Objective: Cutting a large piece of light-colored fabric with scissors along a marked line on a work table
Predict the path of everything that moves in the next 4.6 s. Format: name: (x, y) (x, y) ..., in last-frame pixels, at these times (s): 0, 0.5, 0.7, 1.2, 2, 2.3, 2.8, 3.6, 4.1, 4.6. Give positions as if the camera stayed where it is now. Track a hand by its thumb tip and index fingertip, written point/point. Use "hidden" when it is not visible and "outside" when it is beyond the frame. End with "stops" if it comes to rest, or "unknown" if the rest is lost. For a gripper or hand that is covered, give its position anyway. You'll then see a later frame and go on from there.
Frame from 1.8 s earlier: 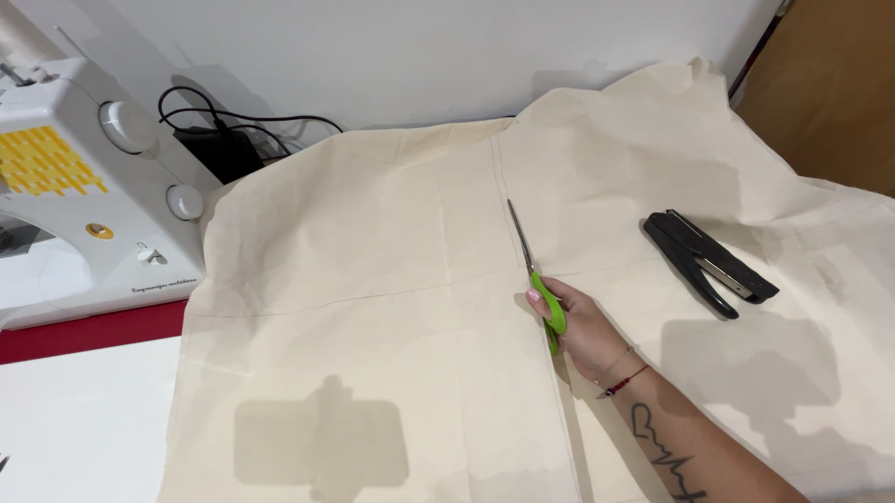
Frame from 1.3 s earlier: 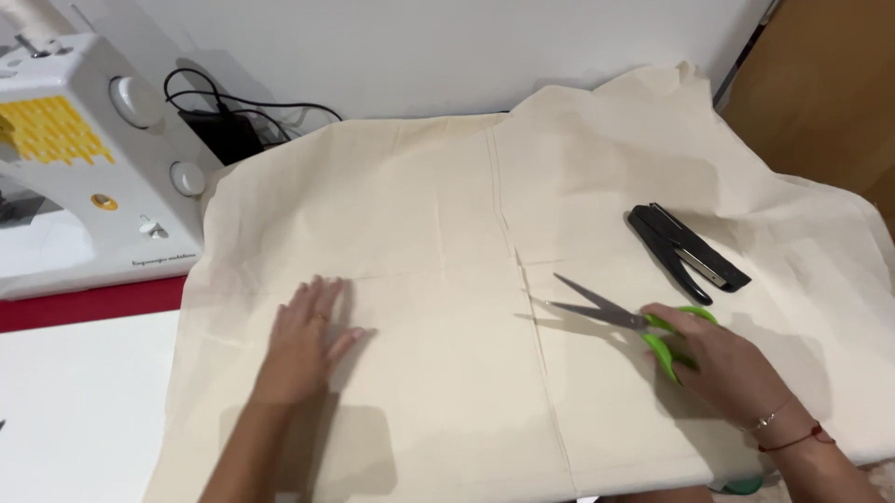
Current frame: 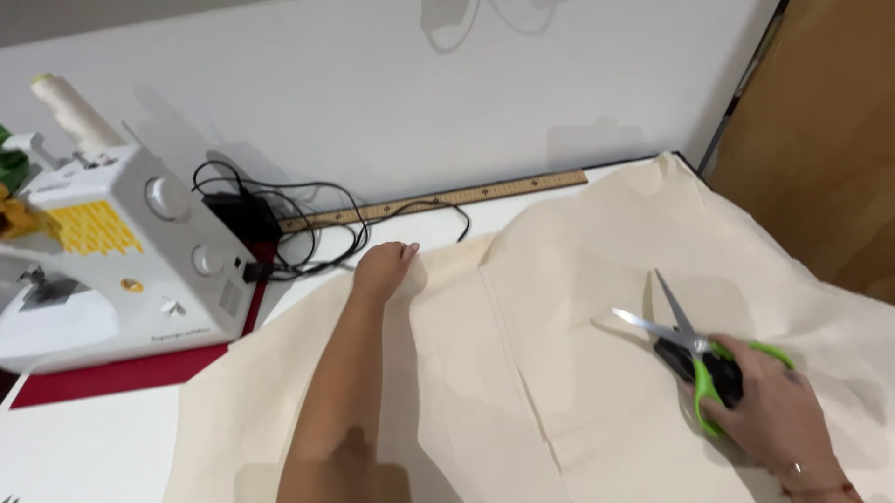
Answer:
green-handled scissors: (694, 342) (711, 365) (709, 359) (711, 362) (714, 387) (721, 397) (782, 456) (663, 269) (689, 256) outside
large cream fabric: (524, 370) (535, 352) (540, 350) (616, 352) (515, 354) (520, 351) (543, 346) (515, 367) stops
black stapler: (699, 366) (718, 391) (717, 385) (714, 383) (726, 414) (735, 428) (781, 475) (681, 306) (695, 305) (695, 305)
left hand: (413, 247)/(408, 260) (457, 262)/(456, 267) (446, 291)/(450, 297) (460, 265)/(467, 273) (369, 232)/(367, 180) (468, 196)/(454, 164) (517, 184)/(516, 181) (399, 355)/(386, 314) (463, 437)/(475, 415) outside
right hand: (703, 393)/(712, 340) (722, 416)/(725, 350) (721, 409)/(727, 347) (709, 407)/(722, 345) (733, 439)/(728, 367) (737, 458)/(733, 383) (804, 489)/(792, 436) (668, 313)/(678, 271) (671, 297)/(700, 258) outside

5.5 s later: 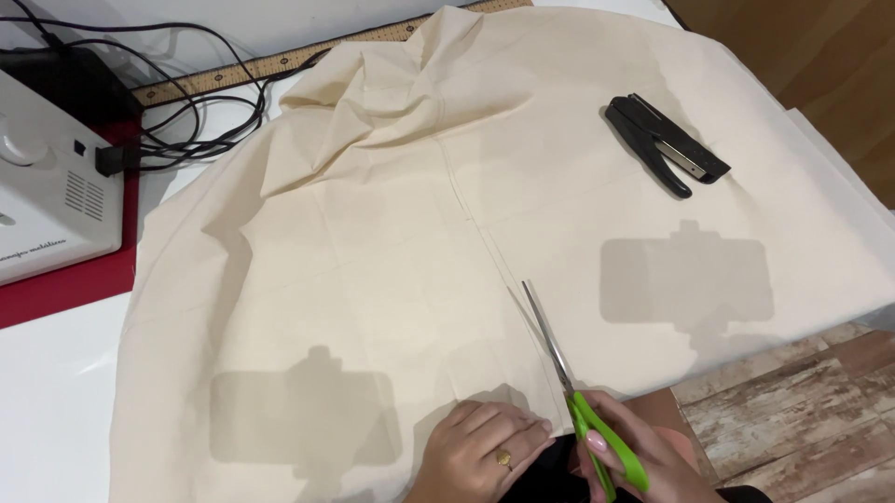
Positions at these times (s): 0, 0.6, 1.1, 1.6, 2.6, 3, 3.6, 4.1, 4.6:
green-handled scissors: (566, 386) (561, 382) (550, 350) (547, 344) (530, 303) (529, 304) (509, 259) stops
right hand: (589, 436)/(572, 397) (575, 440)/(558, 396) (561, 393)/(539, 368) (549, 383)/(534, 373) (532, 334)/(520, 331) (530, 336)/(518, 332) (513, 278)/(517, 292) (510, 281)/(505, 295) (517, 276)/(517, 297)

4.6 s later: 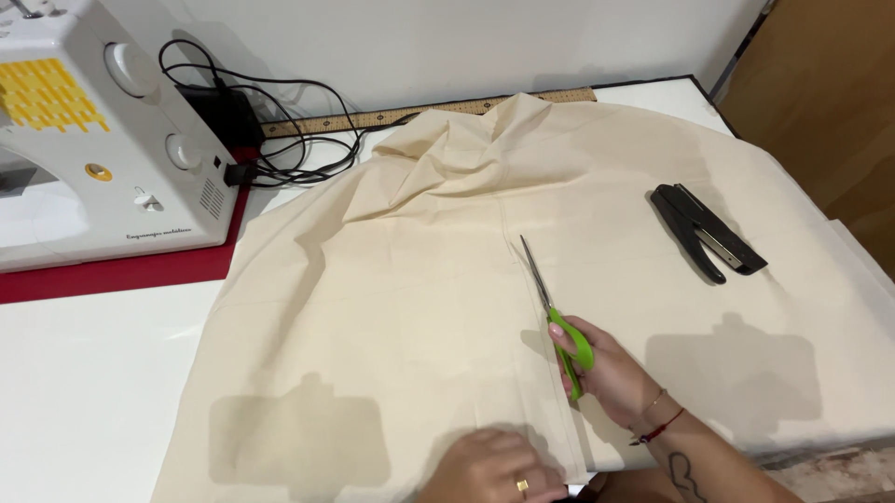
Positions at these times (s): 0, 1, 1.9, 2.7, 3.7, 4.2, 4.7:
green-handled scissors: (550, 307) (549, 291) (559, 280) (560, 268) (565, 268) (566, 269) (555, 282)
left hand: (563, 475)/(556, 461) (432, 346)/(409, 293) unknown
right hand: (551, 325)/(548, 345) (556, 303)/(559, 337) (584, 280)/(575, 300) (596, 267)/(571, 284) (600, 277)/(572, 280) (599, 278)/(573, 282) (583, 299)/(557, 308)

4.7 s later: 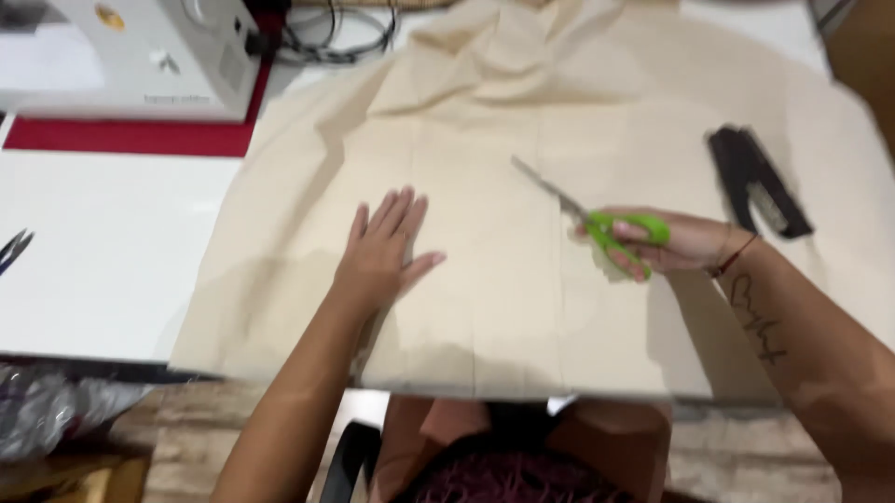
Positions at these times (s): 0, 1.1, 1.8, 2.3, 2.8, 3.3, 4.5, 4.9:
green-handled scissors: (580, 212) (560, 218) (556, 222) (558, 221) (554, 200) (553, 196) (679, 299) (746, 168)
large cream fabric: (524, 210) (524, 210) (524, 210) (524, 210) (524, 210) (524, 210) (520, 237) (517, 235)
right hand: (606, 234)/(577, 239) (563, 231)/(558, 261) (550, 245)/(541, 246) (548, 245)/(546, 241) (547, 213)/(540, 220) (545, 212)/(539, 219) (708, 335)/(693, 289) (720, 218)/(764, 171)

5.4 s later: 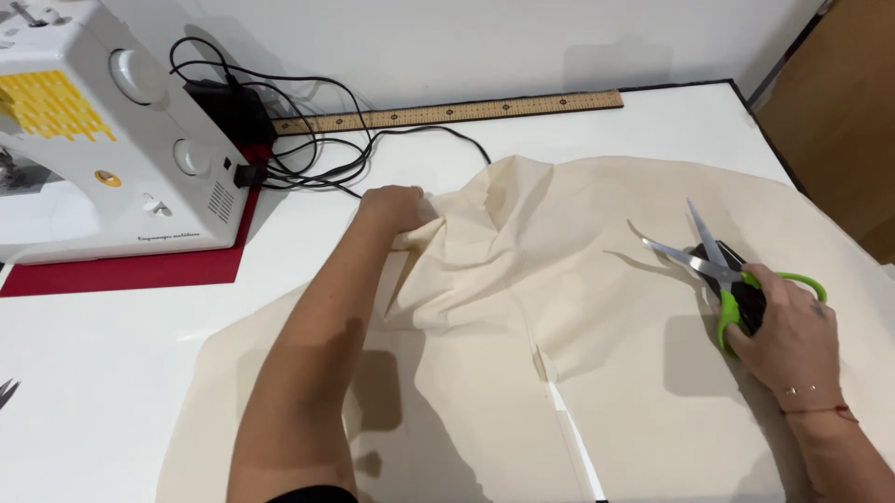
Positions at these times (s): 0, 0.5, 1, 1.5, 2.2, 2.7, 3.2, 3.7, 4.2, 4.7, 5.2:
green-handled scissors: (723, 274) (765, 304) (793, 294) (739, 264) (641, 204) (625, 384) (621, 396) (577, 380) (565, 359) stops
large cream fabric: (524, 349) (530, 307) (519, 326) (512, 322) (510, 319) (510, 319) (510, 319) (508, 310) stops
black stapler: (733, 286) (777, 324) (784, 317) (736, 295) (631, 232) stops
left hand: (428, 219)/(419, 197) (376, 42)/(382, 34) (497, 286)/(514, 242) (499, 283)/(492, 236) (523, 407)/(521, 344) (515, 416)/(532, 397) (523, 422)/(546, 386) (523, 421)/(545, 387) (526, 421)/(542, 394) stops
right hand: (731, 316)/(748, 273) (770, 358)/(788, 303) (781, 344)/(818, 296) (728, 316)/(755, 263) (624, 254)/(649, 212) (645, 417)/(612, 401) (649, 432)/(608, 416) (596, 409)/(566, 403) (574, 393)/(554, 381) (568, 388)/(552, 368) (564, 388)/(549, 377)

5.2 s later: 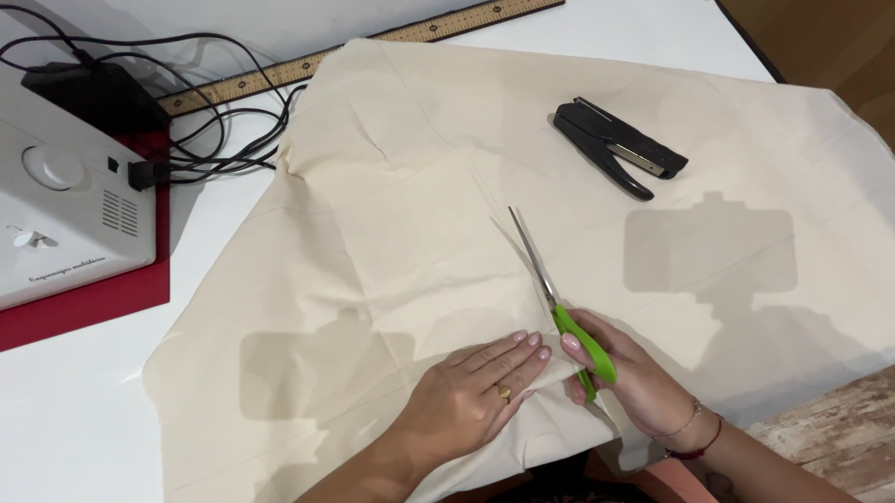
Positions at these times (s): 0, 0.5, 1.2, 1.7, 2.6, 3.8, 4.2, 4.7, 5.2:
green-handled scissors: (552, 299) (554, 300) (539, 267) (532, 259) (528, 259) (513, 231) (498, 197) (498, 202) (491, 184)
right hand: (562, 337)/(542, 326) (558, 341)/(540, 327) (547, 302)/(535, 288) (533, 289)/(535, 303) (531, 289)/(526, 300) (513, 259)/(509, 270) (498, 218)/(496, 230) (498, 225)/(498, 238) (491, 208)/(482, 209)

